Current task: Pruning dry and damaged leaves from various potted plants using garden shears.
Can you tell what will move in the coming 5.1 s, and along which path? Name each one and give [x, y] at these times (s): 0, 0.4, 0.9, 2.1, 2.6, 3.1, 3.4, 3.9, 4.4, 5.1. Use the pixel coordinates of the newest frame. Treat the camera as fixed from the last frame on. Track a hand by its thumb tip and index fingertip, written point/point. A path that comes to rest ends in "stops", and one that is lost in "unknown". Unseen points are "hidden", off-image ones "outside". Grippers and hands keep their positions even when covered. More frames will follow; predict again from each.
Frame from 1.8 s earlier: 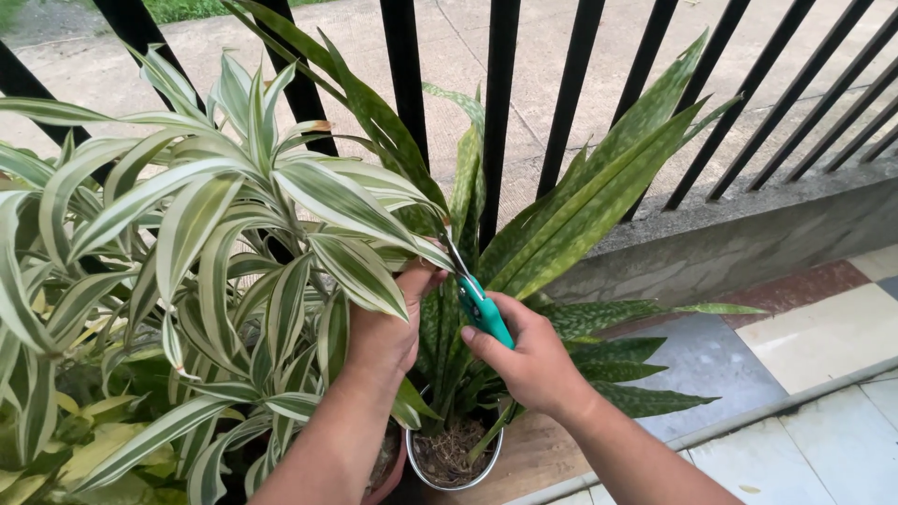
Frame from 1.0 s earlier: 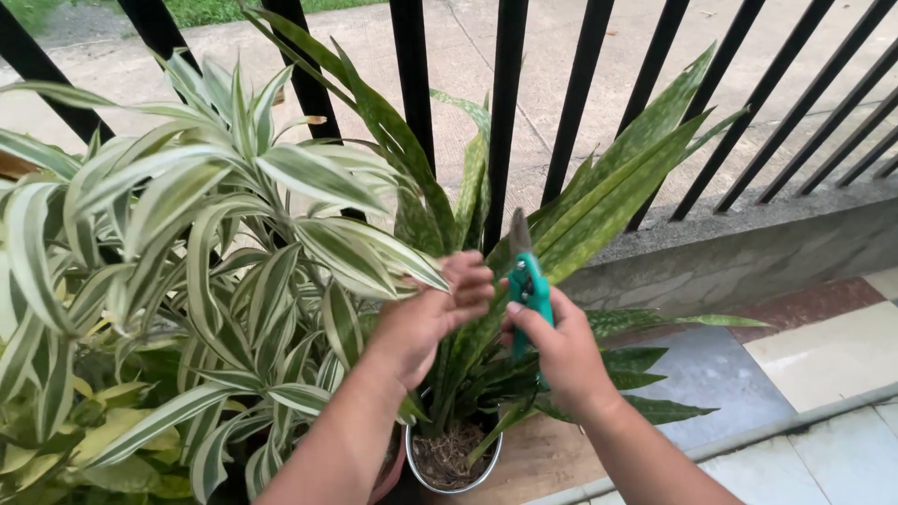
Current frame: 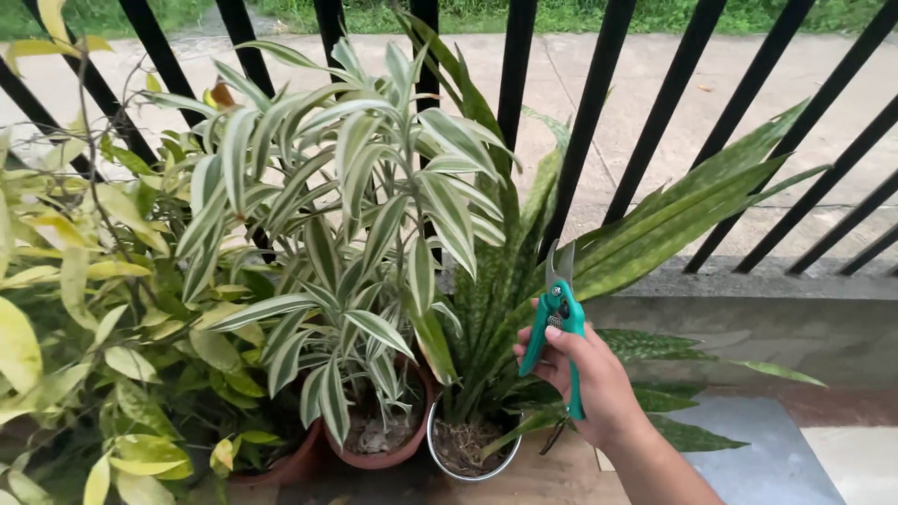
teal garden shears: [557, 313] [555, 314] [563, 270] [568, 320] [561, 271] [522, 276] [538, 289] [530, 286] [550, 264] [572, 283]
right hand: [557, 331]/[536, 305] [563, 351]/[534, 319] [547, 292]/[545, 277] [584, 339]/[550, 324] [557, 285]/[531, 273] [516, 296]/[483, 272] [523, 299]/[504, 287] [518, 298]/[493, 270] [532, 272]/[515, 252] [550, 271]/[542, 257]

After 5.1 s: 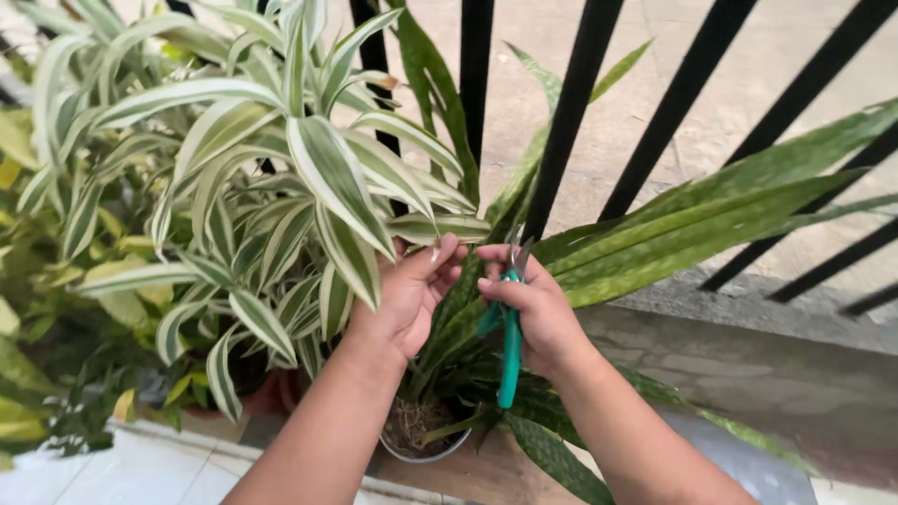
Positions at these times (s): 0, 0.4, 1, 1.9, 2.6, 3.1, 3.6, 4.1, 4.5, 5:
teal garden shears: [509, 302] [476, 317] [465, 313] [473, 296] [484, 314] [484, 305] [479, 318] [502, 317] [493, 313] [487, 311]
left hand: [447, 244]/[441, 231] [450, 250]/[442, 243] [441, 254]/[437, 251] [444, 260]/[432, 241] [435, 247]/[425, 226] [434, 249]/[427, 230] [443, 238]/[444, 231] [443, 239]/[444, 229] [445, 239]/[448, 230] [460, 259]/[461, 248]
right hand: [485, 282]/[482, 261] [468, 264]/[468, 262] [457, 259]/[457, 256] [452, 263]/[457, 249] [462, 271]/[463, 265] [475, 252]/[472, 254] [458, 269]/[457, 275] [481, 268]/[478, 264] [474, 263]/[472, 263] [466, 263]/[469, 269]

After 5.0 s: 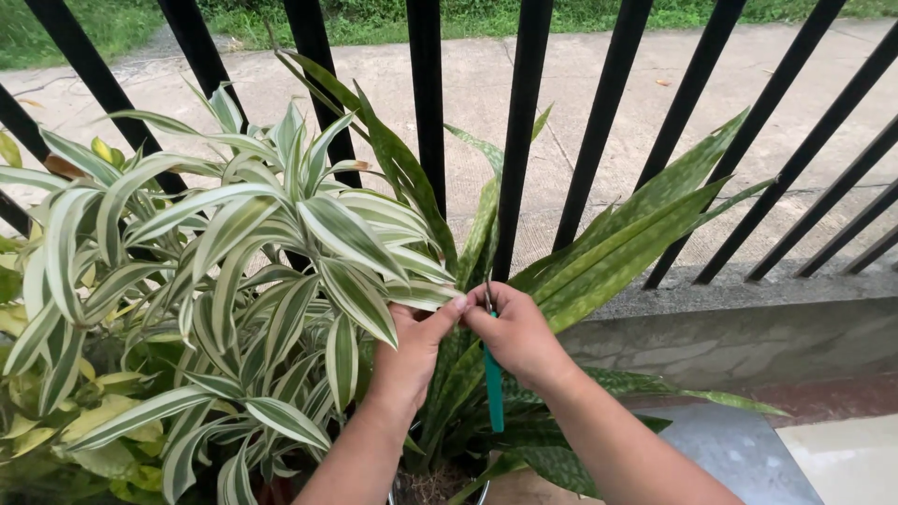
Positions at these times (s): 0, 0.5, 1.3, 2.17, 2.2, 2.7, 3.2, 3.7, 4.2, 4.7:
teal garden shears: [491, 345] [524, 354] [591, 313] [558, 404] [539, 409] outside [253, 475] [283, 401] [236, 493] [330, 459]
left hand: [459, 303]/[454, 294] [395, 280]/[411, 279] [349, 334]/[386, 323] [343, 415]/[409, 394] [359, 431]/[411, 405] outside unknown
right hand: [461, 307]/[464, 312] [513, 287]/[509, 309] [600, 281]/[573, 276] [564, 416]/[552, 364] [543, 422]/[531, 369] outside [250, 497]/[232, 456] [294, 426]/[257, 371] outside/[194, 471] [330, 479]/[287, 462]

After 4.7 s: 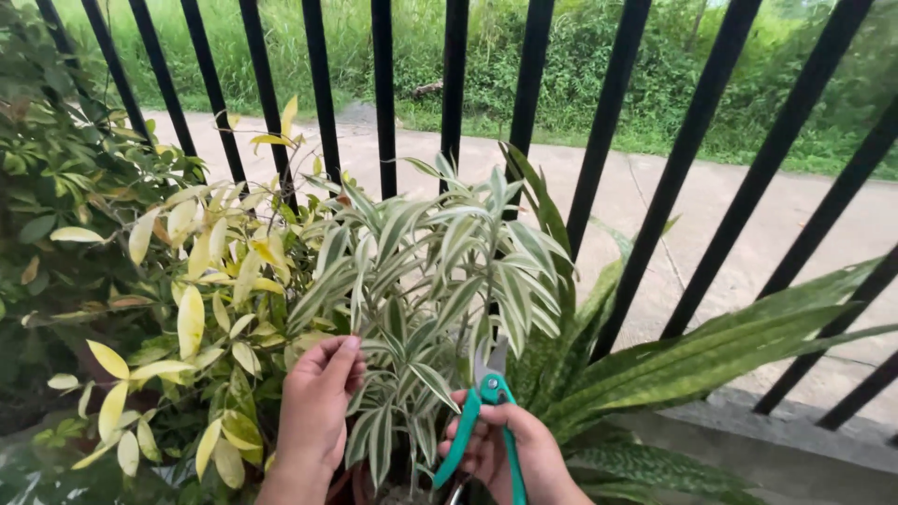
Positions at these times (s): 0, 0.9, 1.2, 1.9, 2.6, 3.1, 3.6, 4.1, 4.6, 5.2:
teal garden shears: [487, 403] [492, 496] [422, 492] outside outside [366, 434] [421, 342] [368, 370] [332, 395] [329, 395]
left hand: [348, 346]/[352, 346] [384, 438]/[390, 426] [343, 458]/[350, 447] [288, 416]/[300, 406] outside [384, 487]/[399, 419] [352, 279]/[354, 270] [301, 340]/[296, 322] [274, 377]/[250, 350] [273, 379]/[248, 352]
right hand: [488, 413]/[455, 398] [495, 470]/[471, 496] [413, 493]/[412, 499] outside outside [403, 473]/[395, 439] [397, 359]/[409, 345] [361, 404]/[372, 385] [334, 435]/[324, 395] [334, 430]/[312, 394]

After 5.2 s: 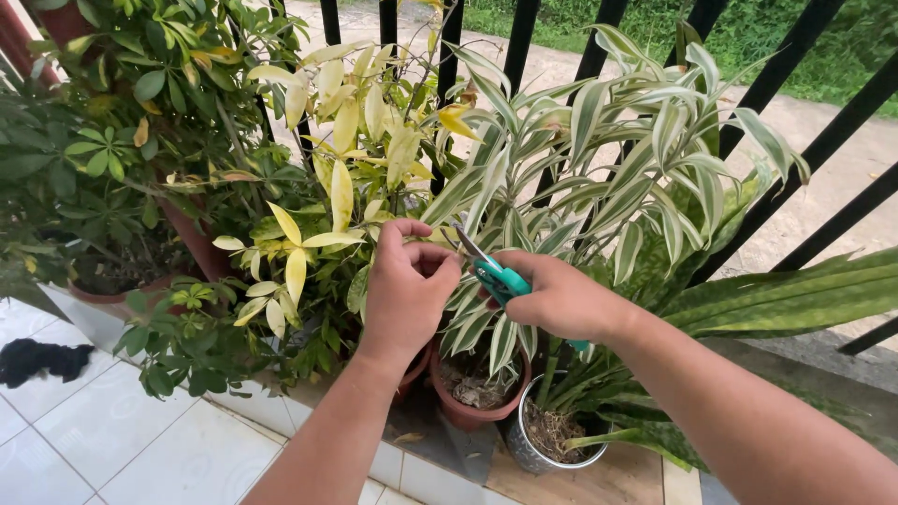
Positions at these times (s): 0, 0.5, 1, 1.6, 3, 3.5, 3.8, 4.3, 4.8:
teal garden shears: [501, 281] [501, 280] [496, 280] [495, 280] [556, 310] [757, 380] outside outside outside
left hand: [456, 259]/[427, 231] [457, 257]/[427, 231] [456, 259]/[426, 235] [455, 259]/[425, 236] [473, 285]/[454, 265] [590, 318]/[593, 313] [687, 355]/[681, 347] [875, 410]/[866, 401] [854, 366]/[847, 366]
right hand: [512, 313]/[479, 279] [509, 309]/[480, 280] [510, 309]/[475, 281] [508, 310]/[482, 291] [570, 339]/[531, 290] [764, 405]/[724, 347] outside outside outside

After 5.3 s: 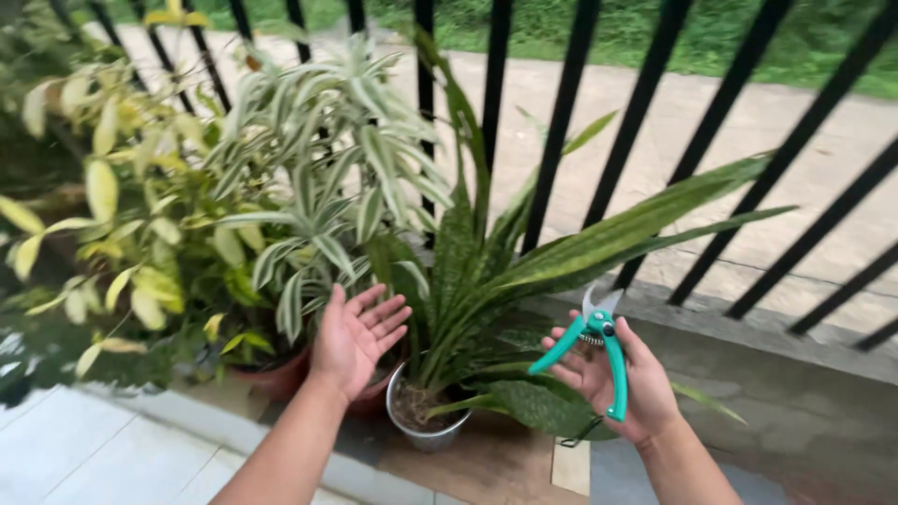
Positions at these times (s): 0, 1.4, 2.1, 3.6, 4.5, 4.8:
teal garden shears: [592, 335] [379, 385] [374, 365] [372, 349] stops
left hand: [335, 287]/[382, 287] [367, 311]/[369, 309] [374, 314]/[377, 315] [370, 311]/[370, 311] stops
right hand: [621, 320]/[573, 315] [363, 398]/[373, 382] [362, 384]/[368, 359] [363, 368]/[366, 347] stops

